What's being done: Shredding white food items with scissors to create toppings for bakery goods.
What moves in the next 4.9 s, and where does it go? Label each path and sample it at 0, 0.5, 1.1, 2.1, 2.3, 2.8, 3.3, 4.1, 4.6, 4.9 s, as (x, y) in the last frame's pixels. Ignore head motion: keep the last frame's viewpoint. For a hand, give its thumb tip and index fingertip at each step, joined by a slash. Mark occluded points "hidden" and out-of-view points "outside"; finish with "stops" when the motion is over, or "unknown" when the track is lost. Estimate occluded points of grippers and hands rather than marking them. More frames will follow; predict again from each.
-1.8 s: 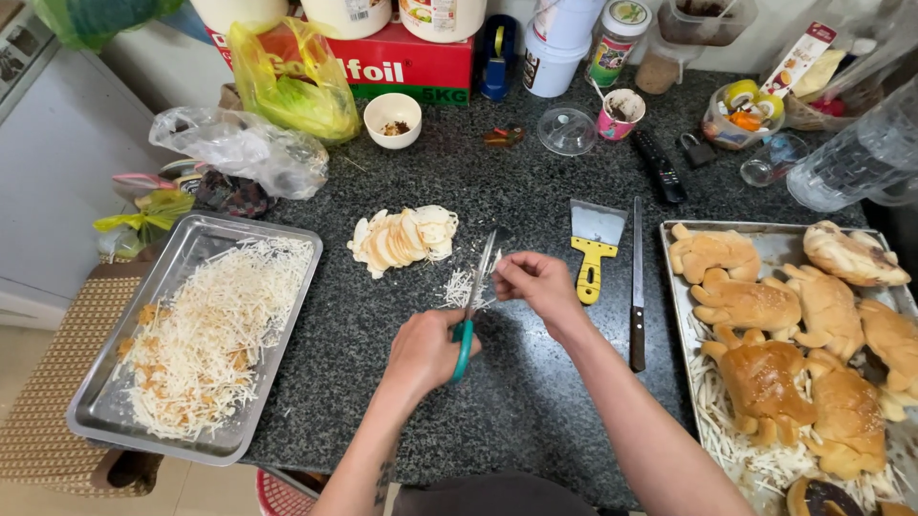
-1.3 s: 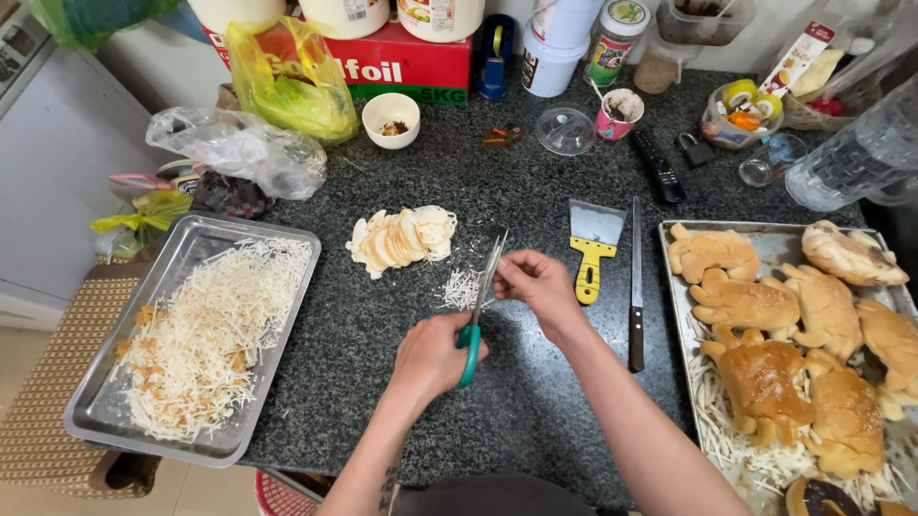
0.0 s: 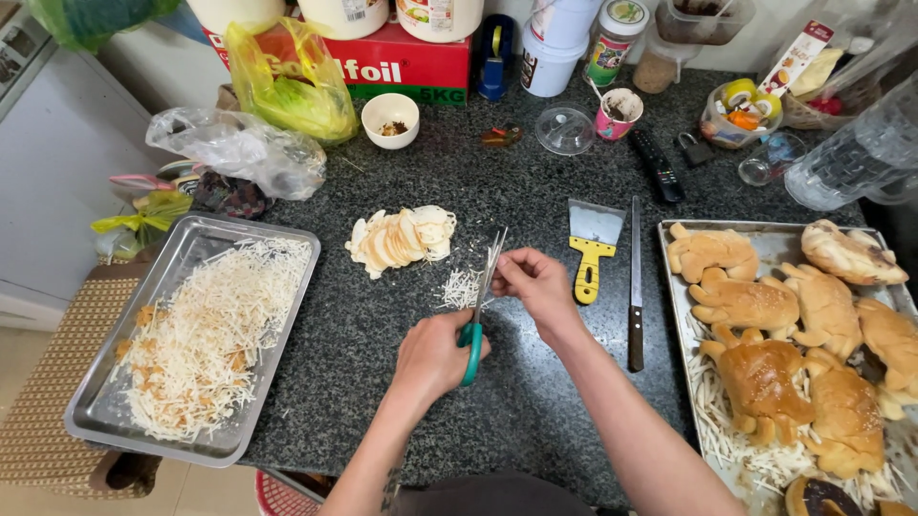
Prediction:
teal-handled scissors: (478, 308) (476, 312) (467, 312) (410, 302) (414, 311) (448, 307) (453, 310) (408, 297) (474, 298) (478, 297)
round white bread slices: (429, 221) (429, 221) (429, 221) (429, 221) (429, 221) (483, 218) (493, 223) (521, 252) (513, 269) (510, 274)
left hand: (487, 348)/(479, 343) (485, 346)/(479, 344) (473, 343)/(471, 333) (406, 321)/(394, 300) (407, 337)/(398, 308) (442, 337)/(426, 295) (454, 331)/(428, 298) (422, 322)/(410, 298) (477, 334)/(470, 306) (479, 334)/(479, 313)
right hand: (502, 262)/(498, 262) (501, 266)/(497, 267) (486, 276)/(484, 280) (519, 260)/(513, 263) (508, 267)/(506, 247) (503, 223)/(500, 192) (496, 215)/(485, 199) (515, 233)/(511, 234) (505, 252)/(503, 253) (500, 257)/(500, 260)

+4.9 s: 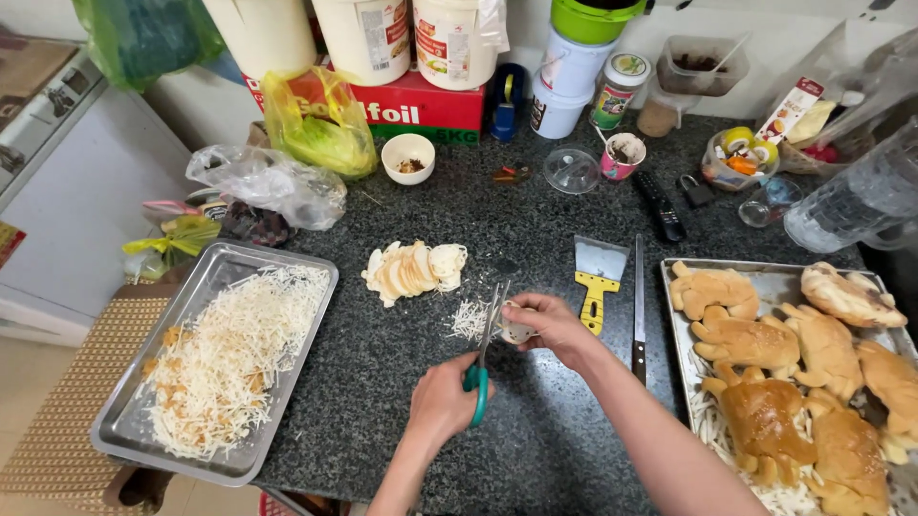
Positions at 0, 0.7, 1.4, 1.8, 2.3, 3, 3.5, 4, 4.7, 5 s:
left hand: (484, 390)/(484, 367) (479, 385)/(478, 390) (482, 389)/(481, 391) (478, 388)/(479, 380) (493, 382)/(484, 365) (486, 386)/(480, 365) (489, 380)/(484, 365) (489, 387)/(481, 366) (486, 384)/(482, 374) (490, 388)/(481, 367)

